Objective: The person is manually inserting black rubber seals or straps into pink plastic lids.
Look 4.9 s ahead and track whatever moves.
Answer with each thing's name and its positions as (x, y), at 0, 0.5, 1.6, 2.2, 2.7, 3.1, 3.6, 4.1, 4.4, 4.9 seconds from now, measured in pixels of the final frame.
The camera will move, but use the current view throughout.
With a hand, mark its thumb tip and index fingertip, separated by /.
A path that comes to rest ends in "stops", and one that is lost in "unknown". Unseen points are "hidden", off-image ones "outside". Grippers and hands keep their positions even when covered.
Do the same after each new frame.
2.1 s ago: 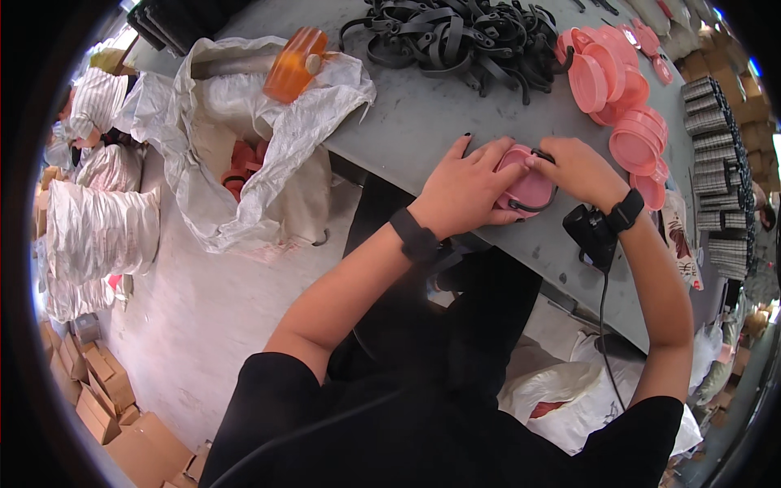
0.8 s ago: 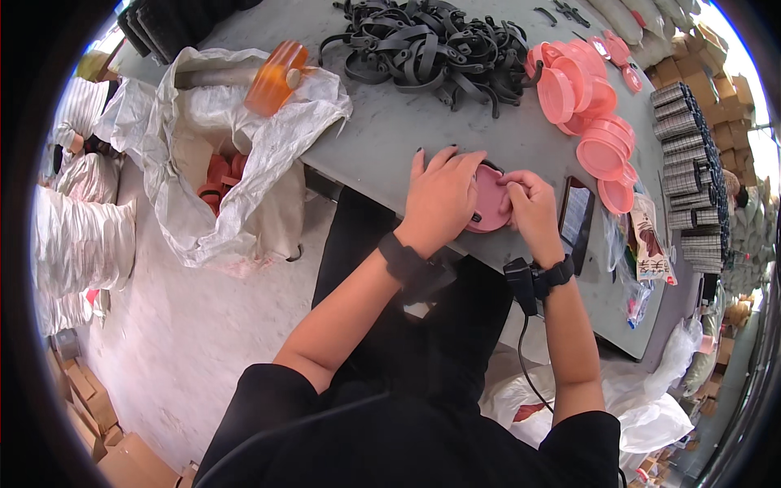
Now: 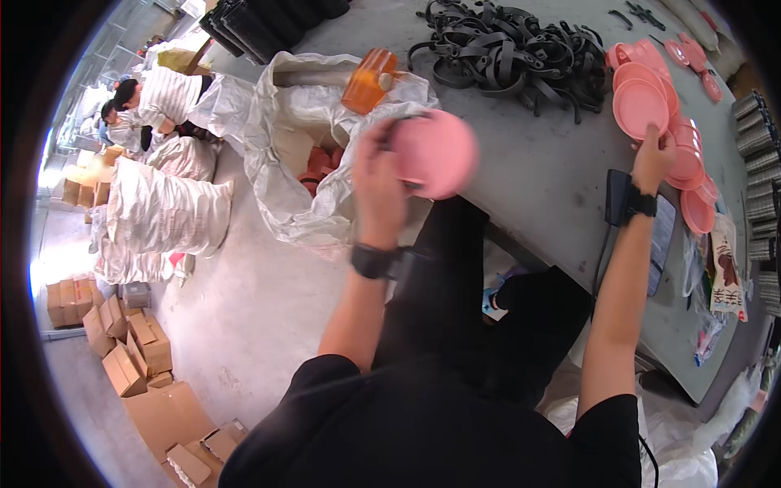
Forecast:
pink plastic lid: (639, 110) (573, 125) (538, 159) (530, 154) (527, 149) (528, 148) (529, 156) (533, 149) stops
black curved strap: hidden hidden hidden (583, 123) (551, 127) (548, 124) (546, 129) (546, 124) (537, 123) (535, 123)
left hand: (389, 157)/(393, 120) (445, 140)/(426, 95) (534, 189)/(525, 143) (542, 185)/(538, 160) (531, 182)/(522, 159) (528, 175)/(524, 159) (533, 177)/(531, 165) (538, 178)/(535, 166) stops
right hand: (650, 121)/(648, 125) (566, 143)/(583, 123) (618, 112)/(611, 110) (596, 118)/(598, 133) (549, 126)/(550, 127) (544, 127)/(544, 118) (542, 128)/(537, 122) (546, 125)/(542, 120) stops

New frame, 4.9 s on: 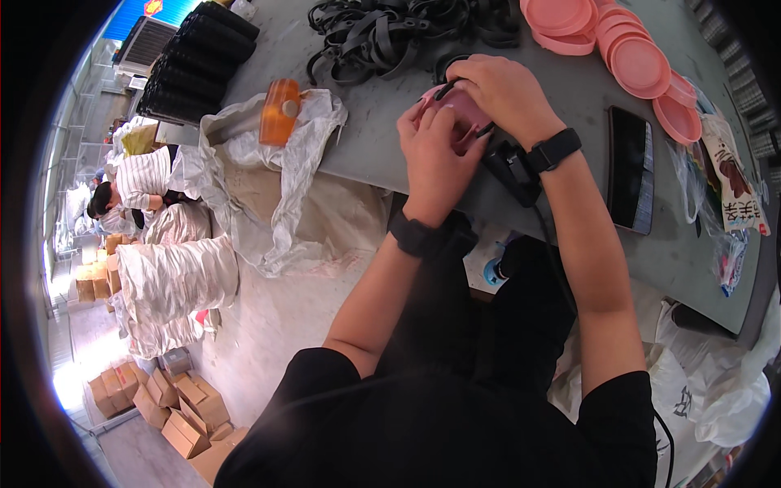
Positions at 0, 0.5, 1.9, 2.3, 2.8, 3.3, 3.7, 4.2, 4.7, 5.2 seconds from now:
pink plastic lid: (459, 116) (459, 125) (455, 117) (447, 121) (444, 124) (447, 121) (474, 149) (481, 177) (488, 169) (483, 170)
black curved strap: (450, 85) (445, 95) (463, 89) (447, 88) (452, 82) (443, 81) (476, 108) (511, 198) (500, 169) (487, 139)
left hand: (479, 141)/(465, 127) (482, 148)/(470, 140) (474, 150)/(460, 141) (461, 153)/(453, 138) (452, 159)/(427, 130) (455, 158)/(426, 126) (467, 191)/(448, 137) (479, 211)/(461, 151) (505, 203)/(472, 145) (493, 186)/(469, 143)
right hand: (462, 80)/(455, 74) (457, 94)/(448, 88) (455, 93)/(454, 88) (446, 84)/(450, 81) (440, 86)/(443, 83) (435, 90)/(435, 82) (467, 117)/(478, 102) (478, 147)/(502, 142) (481, 135)/(507, 139) (497, 157)/(502, 141)

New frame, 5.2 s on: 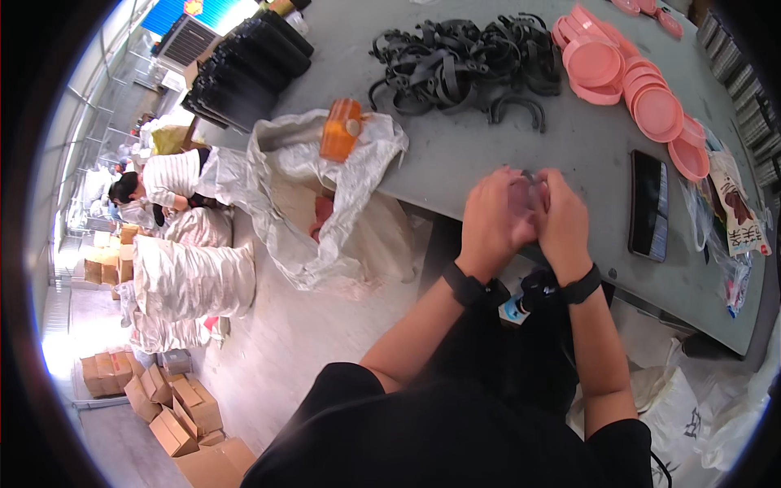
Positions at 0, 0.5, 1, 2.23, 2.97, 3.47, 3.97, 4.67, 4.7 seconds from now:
pink plastic lid: (525, 205) (509, 207) (290, 225) hidden hidden hidden hidden hidden hidden
black curved strap: (530, 178) (494, 178) hidden hidden hidden hidden hidden hidden hidden
pink plastic lid: (593, 62) (593, 62) (593, 62) (593, 62) (593, 62) (593, 62) (592, 64) (544, 155) (543, 163)
black curved strap: (519, 98) (519, 98) (513, 101) (528, 97) (523, 104) (536, 96) (641, 101) (616, 88) (609, 88)
left hand: (535, 219)/(517, 181) (480, 201)/(480, 176) (264, 213)/(254, 202) (454, 88)/(449, 74) (455, 90)/(450, 77) (457, 90)/(450, 72) (566, 61)/(557, 28) (539, 159)/(536, 142) (538, 177)/(534, 158)
right hand: (536, 195)/(540, 181) (526, 197)/(529, 185) (528, 107)/(534, 94) (537, 114)/(539, 105) (530, 118)/(534, 107) (538, 116)/(544, 94) (629, 107)/(627, 92) (608, 86)/(596, 93) (601, 84)/(590, 94)

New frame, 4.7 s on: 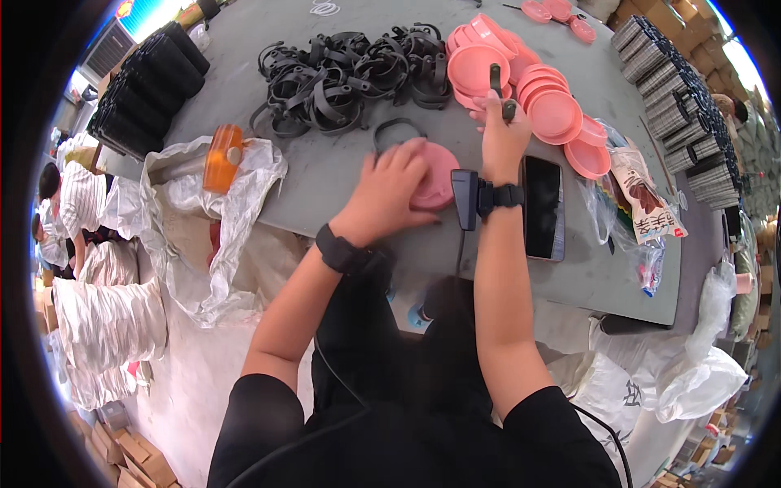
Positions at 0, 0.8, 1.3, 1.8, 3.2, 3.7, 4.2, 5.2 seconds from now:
pink plastic lid: (427, 176) (434, 200) (428, 197) (434, 194) (441, 194) (444, 193) (427, 170) (449, 205)
black curved strap: (502, 94) (463, 166) (445, 176) (445, 171) (433, 167) (440, 166) (435, 186) (425, 225)
left hand: (422, 190)/(416, 172) (420, 234)/(408, 219) (434, 234)/(417, 222) (433, 230)/(421, 219) (433, 228)/(424, 205) (441, 222)/(411, 157) (444, 223)/(401, 149) (448, 235)/(417, 169)
right hand: (493, 91)/(481, 102) (450, 182)/(467, 194) (438, 183)/(450, 193) (430, 177)/(430, 164) (423, 173)/(431, 164) (435, 157)/(433, 167) (408, 160)/(426, 171) (475, 103)/(488, 79)

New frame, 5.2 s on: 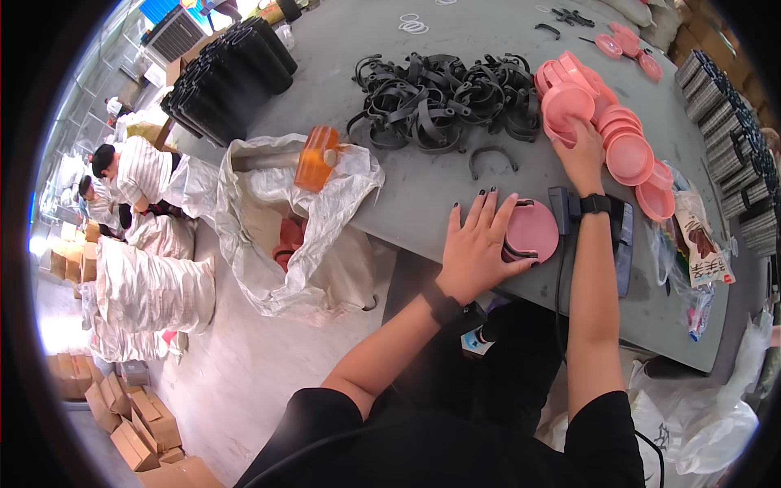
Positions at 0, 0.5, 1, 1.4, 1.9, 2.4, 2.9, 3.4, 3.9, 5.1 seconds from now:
pink plastic lid: (528, 232) (525, 228) (450, 214) (283, 228) hidden hidden hidden hidden hidden hidden
black curved strap: (508, 248) (506, 246) (418, 222) hidden hidden hidden hidden hidden hidden hidden
pink plastic lid: (567, 109) (569, 121) (560, 126) (560, 126) (482, 222) (478, 220) (460, 216) (472, 206) stops
black curved strap: (492, 149) (492, 149) (492, 149) (492, 149) (485, 148) (500, 146) (512, 165) (493, 167) (494, 181) (490, 173)
left hand: (527, 260)/(507, 194) (523, 262)/(515, 203) (434, 246)/(418, 230) (293, 247)/(267, 226) (482, 242)/(479, 193) (479, 242)/(475, 221) (455, 242)/(457, 219) (437, 222)/(444, 212) (468, 231)/(464, 216) (475, 232)/(466, 221)
right hand: (558, 136)/(571, 113) (564, 126)/(574, 124) (572, 123)/(575, 124) (585, 119)/(579, 119) (489, 170)/(491, 158) (508, 163)/(509, 153) (502, 175)/(508, 168) (491, 192)/(489, 179) (496, 226)/(489, 217) (476, 185)/(477, 174)

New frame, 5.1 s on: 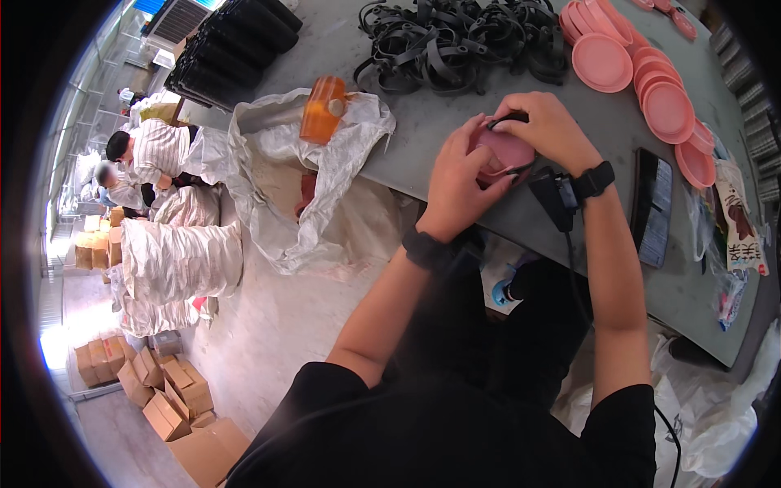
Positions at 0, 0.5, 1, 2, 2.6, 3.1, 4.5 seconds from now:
black curved strap: (517, 116) (514, 104) (515, 121) (503, 103) (508, 99) (508, 135) (518, 115)
left hand: (502, 180)/(491, 168) (507, 174)/(494, 162) (513, 183)/(502, 165) (519, 168)/(489, 103) (526, 161)/(517, 118) (514, 159)/(509, 120) (477, 162)/(488, 134)
right hand: (501, 128)/(503, 117) (507, 110)/(508, 106) (506, 128)/(505, 115) (494, 104)/(487, 98) (507, 92)/(497, 85) (510, 97)/(495, 92) (518, 121)/(512, 114)

